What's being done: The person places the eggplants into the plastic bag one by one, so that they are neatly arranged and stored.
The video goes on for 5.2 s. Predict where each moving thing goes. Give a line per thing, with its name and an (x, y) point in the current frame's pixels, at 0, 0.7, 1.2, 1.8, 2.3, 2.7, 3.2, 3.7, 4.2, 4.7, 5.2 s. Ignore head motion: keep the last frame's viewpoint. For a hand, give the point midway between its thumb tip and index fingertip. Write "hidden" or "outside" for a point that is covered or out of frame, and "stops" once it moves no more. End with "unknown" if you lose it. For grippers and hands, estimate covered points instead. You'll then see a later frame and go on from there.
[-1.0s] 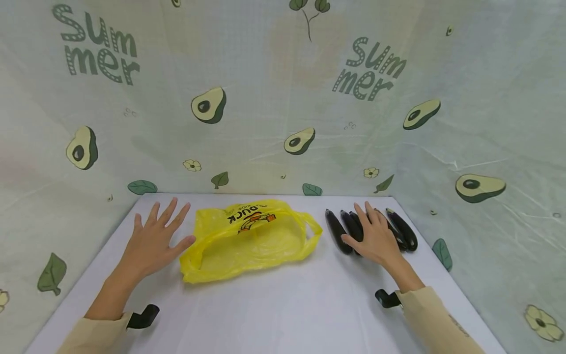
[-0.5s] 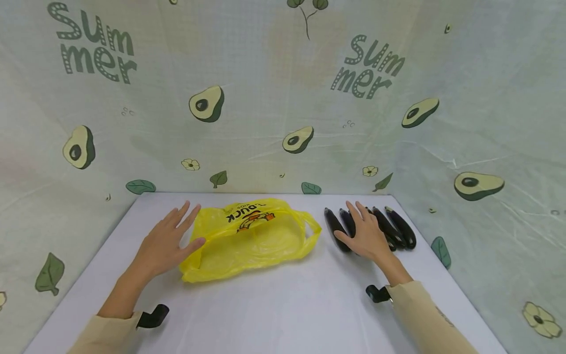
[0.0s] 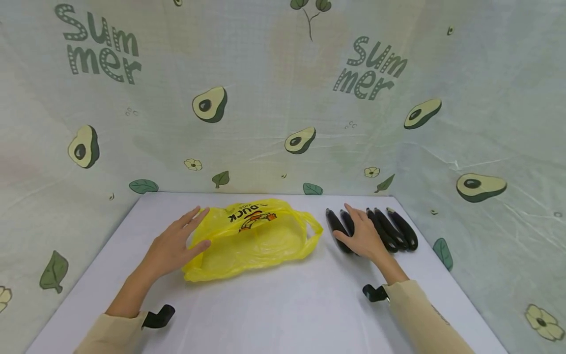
dark purple eggplant: (337, 229) (337, 229) (335, 229) (330, 230) (331, 231) (331, 231) (331, 229) (333, 222) (326, 222) (314, 227) (308, 234)
left hand: (207, 229) (209, 238) (210, 239) (209, 241) (209, 242) (209, 241) (208, 241) (209, 238) (211, 236) (214, 236) (217, 235)
right hand: (344, 220) (341, 224) (337, 228) (334, 235) (334, 237) (334, 237) (336, 237) (341, 231) (334, 232) (323, 239) (317, 246)

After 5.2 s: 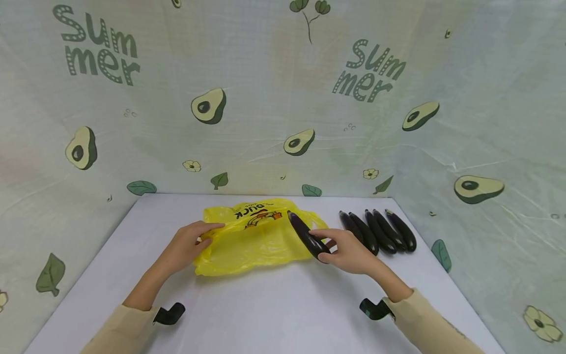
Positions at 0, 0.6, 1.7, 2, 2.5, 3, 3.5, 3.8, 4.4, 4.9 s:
dark purple eggplant: (308, 236) (305, 239) (297, 232) stops
right hand: (316, 248) (310, 248) (300, 239) (301, 240) (301, 237) (302, 235) (302, 234) (304, 234) (310, 234) (343, 225)

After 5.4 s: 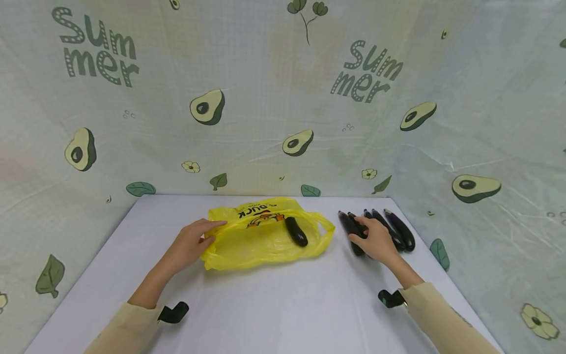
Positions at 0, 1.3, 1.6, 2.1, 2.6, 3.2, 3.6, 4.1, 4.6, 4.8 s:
dark purple eggplant: (351, 231) (349, 235) (345, 236) (343, 236) (345, 232) (346, 223) (339, 223) (327, 228) (319, 235) (315, 238)
right hand: (357, 229) (353, 240) (350, 242) (348, 242) (351, 238) (352, 230) (345, 230) (333, 236) (324, 242) (319, 246)

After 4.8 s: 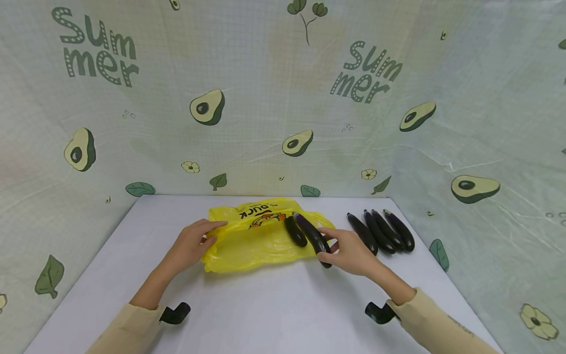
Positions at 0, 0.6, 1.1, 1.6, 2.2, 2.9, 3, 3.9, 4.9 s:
dark purple eggplant: (315, 238) (306, 244) (299, 240) (292, 237) (286, 238) (288, 238) (288, 237) stops
right hand: (319, 246) (310, 252) (301, 246) (293, 241) (287, 241) (288, 241) (289, 242) (287, 239) (289, 236)

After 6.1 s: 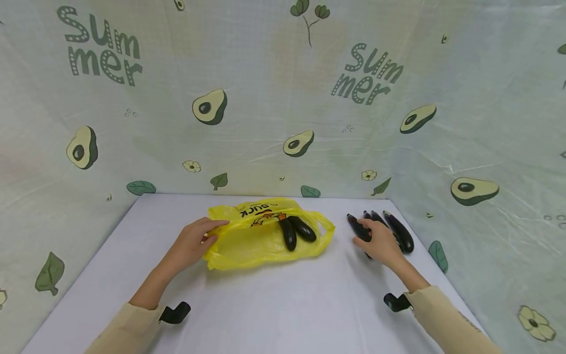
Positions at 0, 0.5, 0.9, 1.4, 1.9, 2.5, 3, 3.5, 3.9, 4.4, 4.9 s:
dark purple eggplant: (361, 231) (361, 233) (362, 234) (359, 236) (355, 237) (353, 238) (354, 238) (351, 230) (344, 227) (330, 229) (322, 233)
right hand: (360, 232) (367, 236) (368, 240) (366, 243) (362, 247) (361, 247) (362, 246) (361, 239) (354, 237) (341, 240) (332, 244)

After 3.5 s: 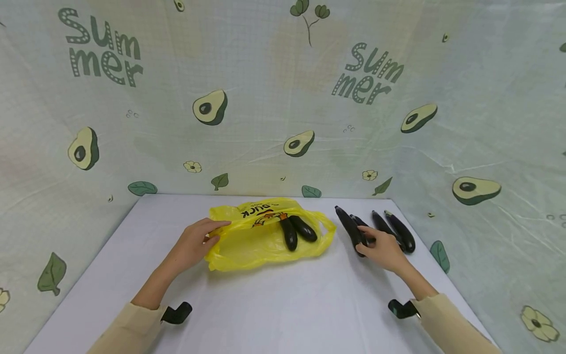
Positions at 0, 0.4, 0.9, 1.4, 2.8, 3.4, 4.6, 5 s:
dark purple eggplant: (352, 230) (345, 227) (331, 229) (323, 233) (296, 244) (287, 241) (281, 237) (278, 237)
right hand: (362, 239) (355, 237) (342, 240) (333, 244) (302, 253) (290, 250) (283, 243) (279, 242)

